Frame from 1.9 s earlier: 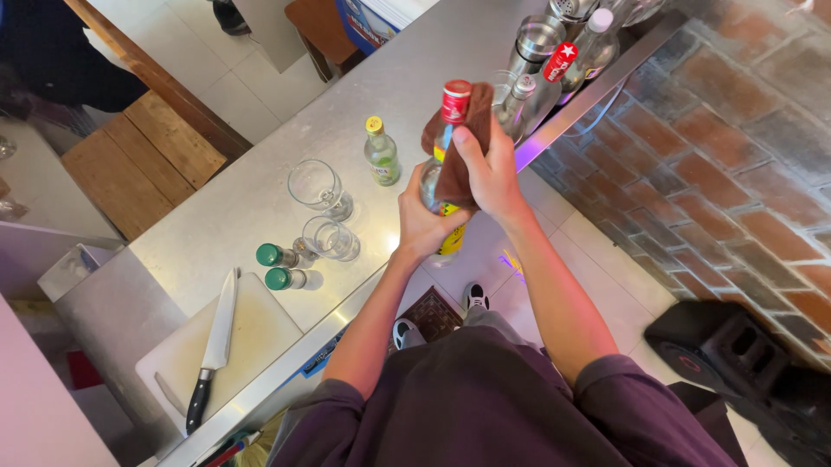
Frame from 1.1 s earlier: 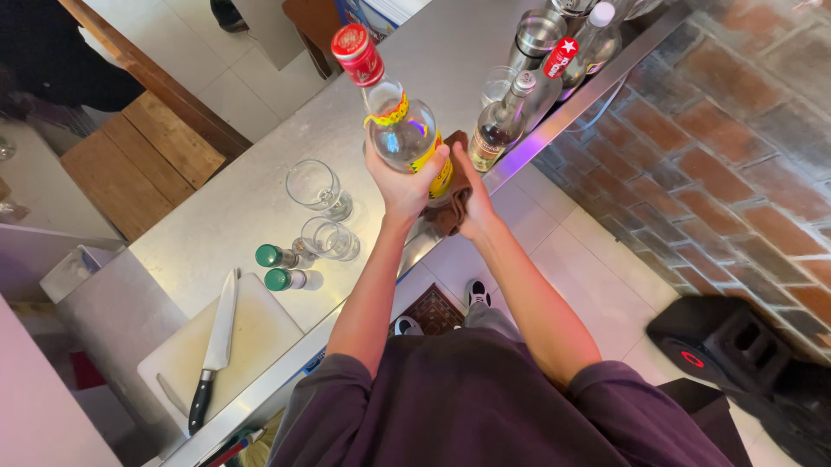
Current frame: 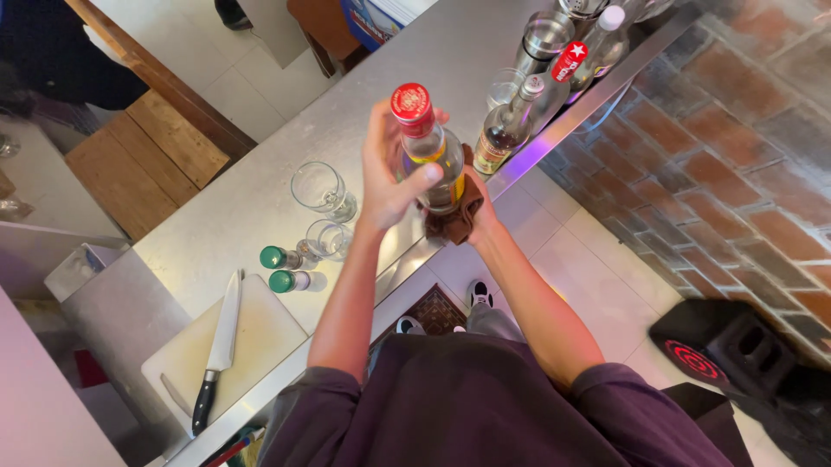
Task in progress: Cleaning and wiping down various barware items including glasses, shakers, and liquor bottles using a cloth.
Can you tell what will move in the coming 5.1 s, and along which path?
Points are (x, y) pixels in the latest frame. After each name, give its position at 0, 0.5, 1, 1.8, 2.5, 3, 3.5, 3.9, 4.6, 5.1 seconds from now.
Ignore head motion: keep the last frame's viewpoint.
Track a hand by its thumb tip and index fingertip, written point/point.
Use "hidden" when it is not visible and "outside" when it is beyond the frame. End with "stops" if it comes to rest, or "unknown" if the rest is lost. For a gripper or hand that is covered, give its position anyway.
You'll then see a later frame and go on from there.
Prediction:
clear bottle with red cap and yellow label: (430, 158) (436, 176) (434, 147) (447, 151) (445, 116) (441, 108) (442, 111) (437, 116) (432, 103) (432, 103)
brown cloth: (457, 214) (453, 218) (453, 170) (458, 190) (481, 211) (503, 220) (513, 217) (515, 220) (542, 230) (547, 235)
left hand: (438, 169)/(417, 103) (451, 113)/(424, 147) (424, 78)/(426, 116) (444, 98)/(436, 140) (444, 40)/(438, 79) (441, 25)/(435, 61) (448, 32)/(440, 65) (459, 47)/(437, 57) (556, 92)/(534, 89) (543, 70)/(527, 95)
right hand: (455, 162)/(431, 162) (464, 161)/(427, 171) (422, 177)/(474, 137) (485, 142)/(443, 149) (512, 174)/(463, 185) (534, 186)/(490, 194) (547, 183)/(496, 194) (551, 186)/(499, 193) (582, 197)/(527, 199) (589, 206)/(532, 206)

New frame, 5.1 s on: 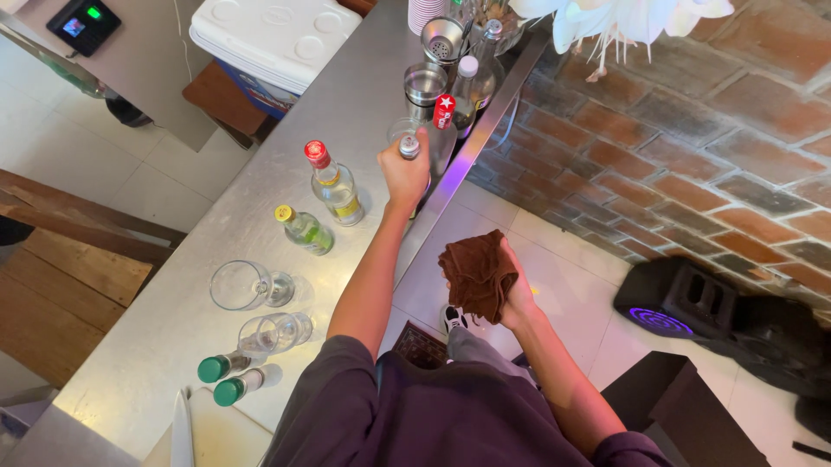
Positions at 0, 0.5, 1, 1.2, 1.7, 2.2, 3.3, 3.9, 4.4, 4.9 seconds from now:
brown cloth: (478, 274) (459, 268) (430, 289) (425, 299) (412, 309) (393, 327) (380, 333) (402, 311) (403, 370) (423, 327)
dark liquor bottle with silver cap: (415, 184) (405, 190) (398, 263) (400, 284) (370, 328) (367, 320) (361, 321) (353, 331) (358, 328) (410, 237)
left hand: (425, 128)/(419, 151) (399, 133)/(391, 169) (377, 206)/(371, 248) (394, 232)/(387, 272) (367, 259)/(359, 297) (350, 254)/(350, 295) (378, 268)/(370, 304) (333, 262)/(330, 303) (345, 327)/(313, 334) (359, 372)/(300, 289)
right hand: (505, 237)/(457, 249) (487, 241)/(451, 239) (459, 236)/(411, 233) (452, 253)/(409, 255) (438, 292)/(414, 249) (388, 350)/(409, 279) (395, 304)/(390, 249) (416, 302)/(401, 260) (379, 314)/(336, 338) (423, 265)/(380, 260)

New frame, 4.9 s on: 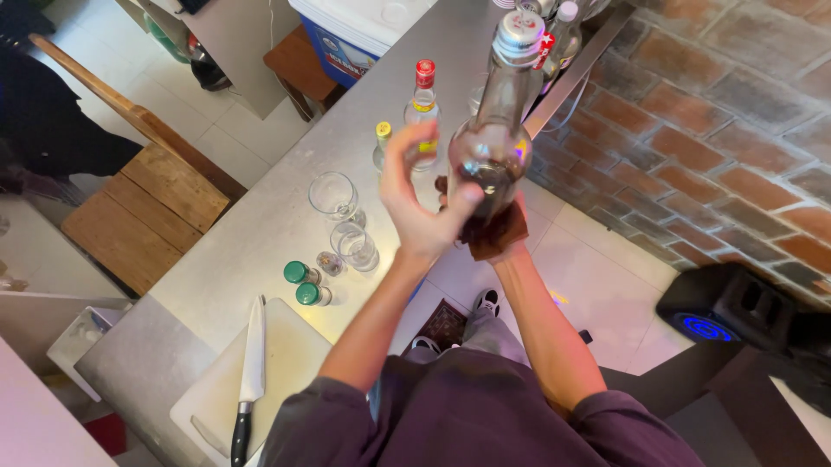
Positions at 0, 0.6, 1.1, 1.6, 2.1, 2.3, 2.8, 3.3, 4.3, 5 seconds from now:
brown cloth: (495, 230) (491, 189) (509, 174) (568, 187) (573, 164) (543, 159) (547, 167) (491, 160) (432, 175) (430, 174)
dark liquor bottle with silver cap: (491, 149) (443, 150) (466, 175) (501, 235) (500, 206) (496, 195) (498, 224) (460, 159) (413, 180) (413, 175)
left hand: (478, 187)/(426, 126) (487, 189)/(425, 133) (487, 230)/(463, 158) (484, 293)/(504, 216) (504, 260)/(484, 186) (506, 240)/(467, 173) (492, 281)/(501, 207) (484, 202)/(433, 141) (433, 201)/(398, 172) (422, 202)/(389, 175)
right hand: (504, 169)/(463, 163) (513, 174)/(481, 154) (538, 157)/(505, 108) (626, 118)/(528, 155) (676, 133)/(561, 101) (581, 121)/(562, 83) (582, 129)/(512, 112) (460, 176)/(476, 119) (408, 201)/(421, 146) (410, 196)/(435, 149)

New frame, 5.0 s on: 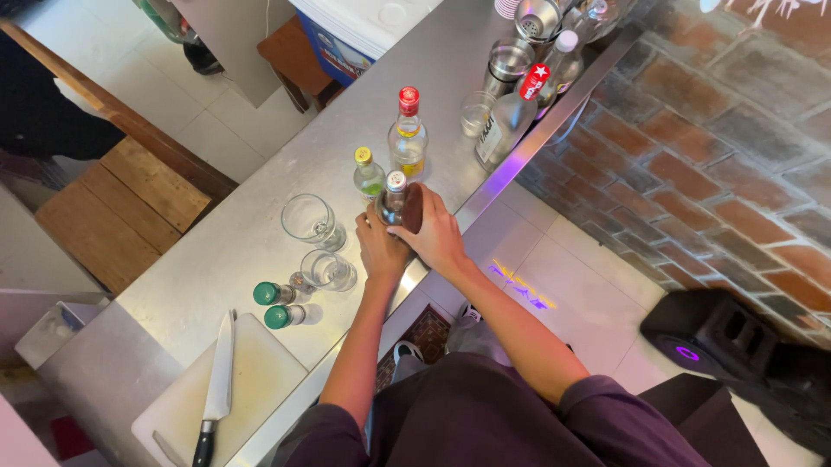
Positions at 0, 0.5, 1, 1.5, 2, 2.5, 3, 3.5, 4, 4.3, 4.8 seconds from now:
brown cloth: (412, 208) (424, 212) (545, 191) (562, 185) (549, 193) (508, 212) (492, 239) (502, 240) (509, 228) (502, 239) (486, 282)
frosted vodka bottle with red star cap: (509, 123) (509, 123) (509, 123) (516, 120) (508, 122) (498, 135) (501, 200) (493, 217) (485, 210) (493, 229) (497, 224)
left hand: (404, 230)/(372, 201) (423, 253)/(413, 250) (512, 137)/(499, 111) (545, 98)/(532, 86) (536, 90)/(519, 89) (508, 69)/(501, 78) (503, 146)/(504, 161) (506, 167)/(491, 184) (486, 161)/(482, 175) (513, 177)/(497, 191) (549, 191)/(522, 157)
right hand: (390, 229)/(419, 182) (407, 234)/(427, 196) (555, 175)/(545, 167) (577, 164)/(556, 163) (563, 172)/(545, 171) (569, 185)/(497, 181) (537, 205)/(502, 187) (520, 240)/(525, 196) (478, 253)/(522, 211) (531, 212)/(505, 186) (506, 220)/(461, 220)

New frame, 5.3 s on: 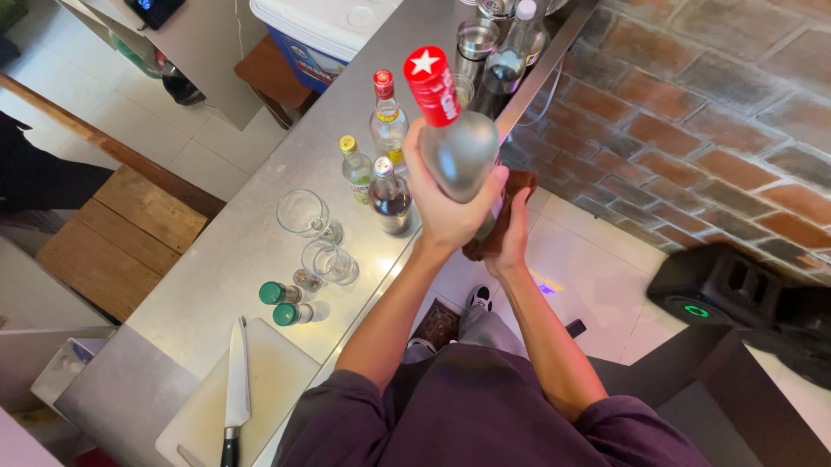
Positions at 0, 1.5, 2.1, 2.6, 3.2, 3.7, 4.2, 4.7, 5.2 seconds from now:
brown cloth: (504, 210) (507, 171) (507, 144) (480, 177) (496, 245) (512, 232) (513, 255) (521, 263) (487, 230)
frosted vodka bottle with red star cap: (461, 156) (470, 253) (478, 216) (460, 196) (472, 174) (486, 193) (487, 232) (490, 226) (487, 157)
left hand: (501, 171)/(433, 116) (460, 257)/(498, 215) (510, 232)/(480, 169) (466, 203)/(450, 141) (490, 195)/(448, 126) (493, 141)/(464, 116) (522, 166)/(505, 182) (503, 143)/(490, 159) (511, 91)/(493, 109)
right hand: (528, 190)/(498, 166) (526, 133)/(492, 150) (487, 131)/(499, 119) (473, 196)/(481, 137) (518, 201)/(483, 187) (529, 202)/(492, 189) (515, 203)/(488, 210) (508, 208)/(476, 216) (512, 194)/(476, 202)

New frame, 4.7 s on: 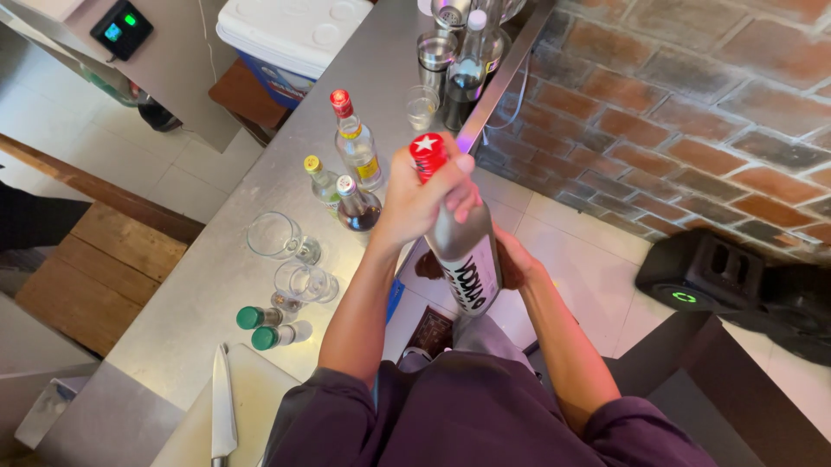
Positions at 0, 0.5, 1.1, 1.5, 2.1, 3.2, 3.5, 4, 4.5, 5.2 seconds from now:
brown cloth: (504, 270) (468, 239) (511, 193) (502, 176) (492, 172) (503, 171) (508, 171) (513, 174) (512, 183) (487, 199)
frosted vodka bottle with red star cap: (461, 243) (454, 173) (423, 105) (404, 103) (386, 86) (383, 93) stops
clear bottle with white cap and dark liquid: (466, 73) (466, 73) (466, 73) (466, 73) (466, 73) (466, 73) (472, 64) (462, 82) (454, 102) (440, 113)
left hand: (467, 159)/(456, 176) (474, 106)/(458, 123) (419, 31)/(406, 58) (401, 35)/(390, 56) (380, 21)/(373, 44) (451, 20)/(440, 5) (494, 24)/(466, 0) (490, 18)/(482, 31) (473, 32)/(468, 55) (454, 31)/(443, 59)
right hand: (487, 215)/(457, 224) (489, 202)/(455, 211) (545, 153)/(498, 160) (535, 135)/(482, 151) (511, 130)/(472, 153) (526, 129)/(485, 150) (532, 131)/(489, 156) (539, 134)/(496, 153) (537, 144)/(497, 159) (513, 159)/(469, 173)

